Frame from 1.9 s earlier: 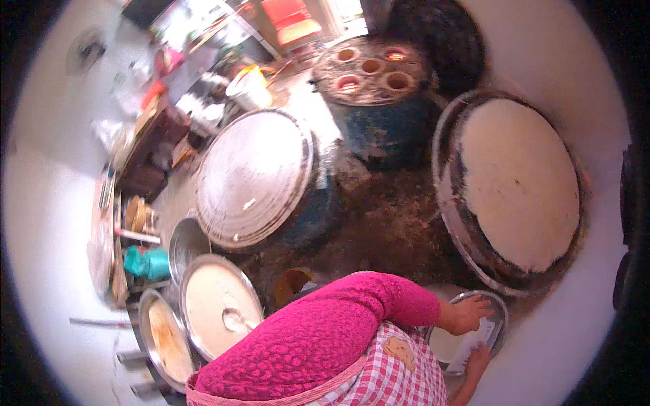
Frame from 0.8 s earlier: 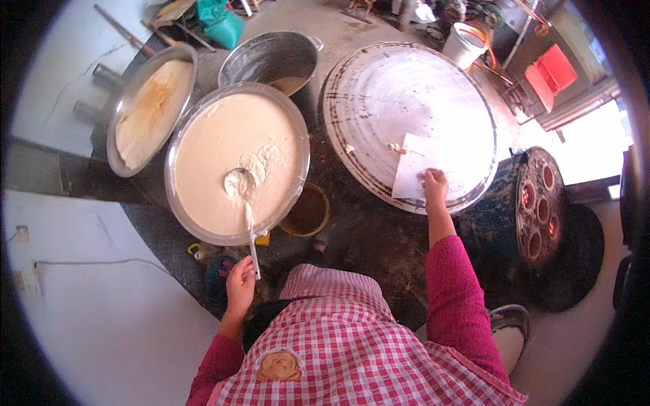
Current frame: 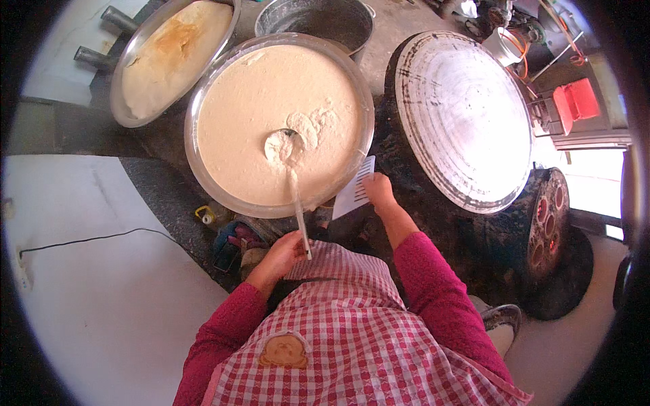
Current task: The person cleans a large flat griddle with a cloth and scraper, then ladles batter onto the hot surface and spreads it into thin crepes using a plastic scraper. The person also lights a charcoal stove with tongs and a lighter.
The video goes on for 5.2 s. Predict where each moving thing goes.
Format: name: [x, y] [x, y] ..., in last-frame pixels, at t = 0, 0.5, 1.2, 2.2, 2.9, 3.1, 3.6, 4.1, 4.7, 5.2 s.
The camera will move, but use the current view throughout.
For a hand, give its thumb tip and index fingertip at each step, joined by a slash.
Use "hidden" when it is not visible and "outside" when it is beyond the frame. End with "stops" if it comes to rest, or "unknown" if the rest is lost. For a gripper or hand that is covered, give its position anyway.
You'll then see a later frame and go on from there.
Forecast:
white slotted plastic scraper: [354, 189] [401, 215] [414, 216] [431, 231] [437, 230] [440, 226] [481, 244] [496, 231] [446, 166] [472, 178]
long-handled metal ladle: [292, 180] [281, 169] [279, 170] [296, 159] [280, 149] [283, 132] [468, 166] [487, 156] [271, 182] [279, 192]
left hand: [302, 235]/[310, 237] [281, 205]/[273, 187] [268, 179]/[278, 178] [299, 176]/[300, 179] [262, 172]/[263, 177] [253, 162]/[258, 164] [438, 195]/[438, 190] [456, 205]/[455, 200] [259, 201]/[268, 202] [259, 221]/[280, 231]
right hand: [366, 180]/[366, 182] [423, 223]/[418, 215] [433, 227]/[429, 223] [447, 245]/[444, 238] [454, 246]/[450, 240] [454, 241]/[451, 234] [486, 255]/[485, 250] [499, 244]/[498, 239] [453, 174]/[455, 170] [479, 184]/[478, 181]

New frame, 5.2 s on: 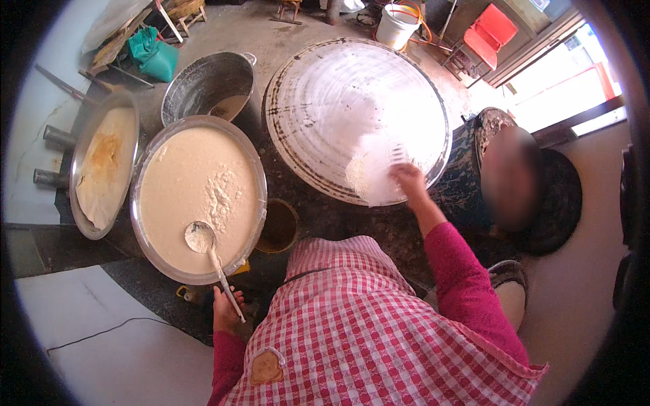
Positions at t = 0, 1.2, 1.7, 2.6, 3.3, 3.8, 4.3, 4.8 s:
white slotted plastic scraper: [384, 171] [429, 161] [440, 122] [442, 112] [429, 70] [400, 59] [370, 53] [364, 50]
left hand: [214, 286]/[234, 288] [305, 247]/[301, 264] [313, 245]/[309, 264] [328, 251]/[328, 270] [324, 248]/[327, 264] unknown
right hand: [393, 173]/[392, 171] [435, 160]/[434, 161] [448, 120]/[449, 123] [453, 105]/[454, 104] [439, 78]/[437, 78] [400, 61]/[399, 62] [370, 55]/[371, 55] [371, 53]/[370, 56]

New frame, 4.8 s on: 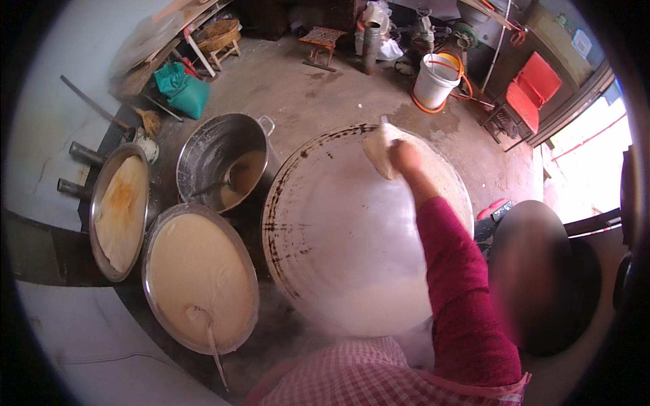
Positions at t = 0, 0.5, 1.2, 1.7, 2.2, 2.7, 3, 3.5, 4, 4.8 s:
white slotted plastic scraper: [387, 142] [397, 133] [341, 157] [354, 130] [353, 130] [328, 198] [301, 176] [302, 175] [301, 221] [296, 267]
right hand: [395, 149]/[394, 149] [403, 137]/[403, 137] [352, 158]/[352, 158] [366, 137]/[366, 135] [362, 139]/[364, 136] [343, 199]/[343, 198] [317, 177]/[315, 176] [317, 182]/[316, 181] [324, 226]/[318, 221] [305, 263]/[308, 261]

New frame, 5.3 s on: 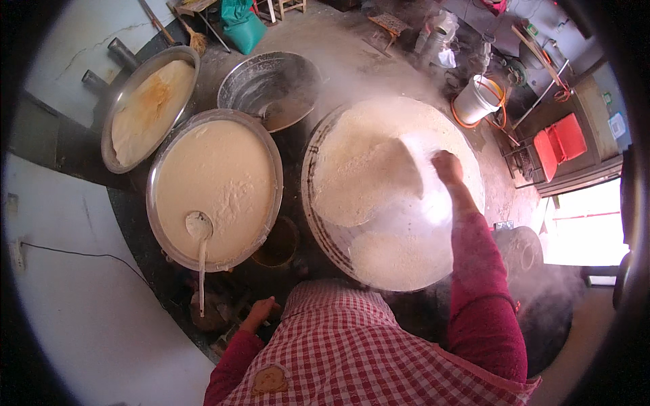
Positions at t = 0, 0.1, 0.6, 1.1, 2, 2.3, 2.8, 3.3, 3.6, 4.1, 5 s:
white slotted plastic scraper: [422, 162] [427, 158] [400, 161] [458, 185] [465, 204] [492, 196] [445, 203] [411, 190] [466, 230] [396, 202] [416, 231]
left hand: [273, 297]/[278, 308] [275, 299]/[279, 310] [278, 295]/[280, 305] [287, 290]/[287, 298] [293, 275]/[294, 287] [289, 286]/[291, 292] [291, 294]/[289, 291] [274, 296]/[269, 295] [275, 289]/[275, 294] [271, 302]/[266, 304] [258, 291]/[261, 299]
right hand: [434, 158]/[435, 158] [433, 156]/[434, 158] [408, 154]/[409, 155] [462, 186]/[462, 183] [469, 211]/[469, 211] [493, 204]/[493, 205] [459, 225]/[456, 224] [420, 208]/[420, 210] [465, 240]/[462, 245] [409, 224]/[406, 223] [427, 241]/[426, 240]

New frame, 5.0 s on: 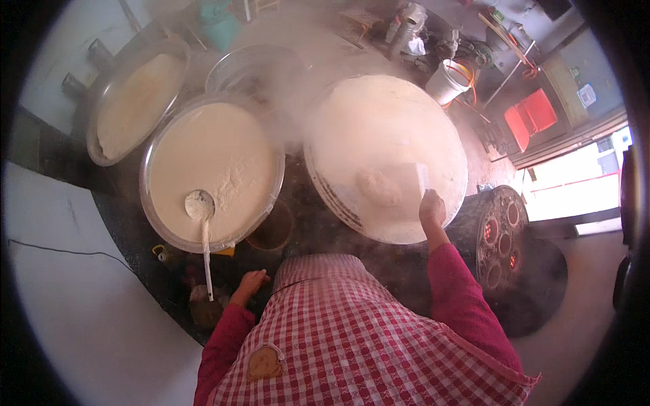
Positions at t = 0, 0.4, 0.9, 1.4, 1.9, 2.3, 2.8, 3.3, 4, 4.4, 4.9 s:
white slotted plastic scraper: [412, 187] [353, 182] [316, 165] [380, 207] [272, 205] [356, 179] [350, 238] [406, 225] [452, 189] [425, 151] [387, 161]
left hand: [264, 271]/[267, 279] [257, 279]/[256, 285] [258, 306]/[261, 310] [250, 298]/[253, 305] [233, 304]/[233, 306] [234, 306]/[237, 309] [240, 297]/[240, 300] [256, 293]/[251, 289] [265, 279]/[264, 283] [264, 286]/[266, 292] [266, 284]/[270, 290]
right hand: [424, 193]/[422, 194] [368, 191]/[369, 192] [336, 170]/[333, 171] [401, 205]/[394, 204] [287, 203]/[284, 204] [363, 193]/[363, 192] [368, 251]/[361, 244] [425, 231]/[423, 229] [464, 194]/[458, 193] [434, 159]/[431, 156] [397, 178]/[392, 168]

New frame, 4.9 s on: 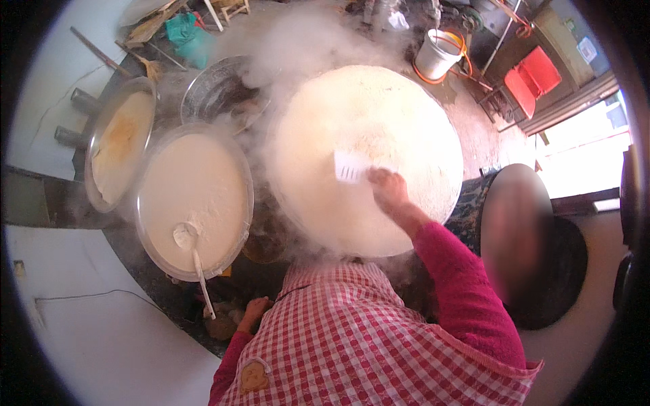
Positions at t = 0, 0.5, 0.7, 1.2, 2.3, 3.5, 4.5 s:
white slotted plastic scraper: [361, 167] [364, 185] [376, 215] [372, 360] hidden hidden hidden
long-handled metal ladle: [196, 260] [196, 260] [196, 260] [196, 260] [225, 263] [226, 255] [226, 255]
left hand: [266, 299]/[272, 304] [252, 316]/[251, 316] [233, 326]/[232, 326] [204, 293]/[208, 295] [250, 286]/[253, 291] [127, 259]/[131, 259] [89, 214]/[89, 222]
right hand: [375, 185]/[368, 174] [377, 199]/[371, 195] [396, 215]/[391, 211] [385, 362]/[386, 357] [349, 368]/[352, 368] [262, 295]/[270, 287] [219, 276]/[229, 269]

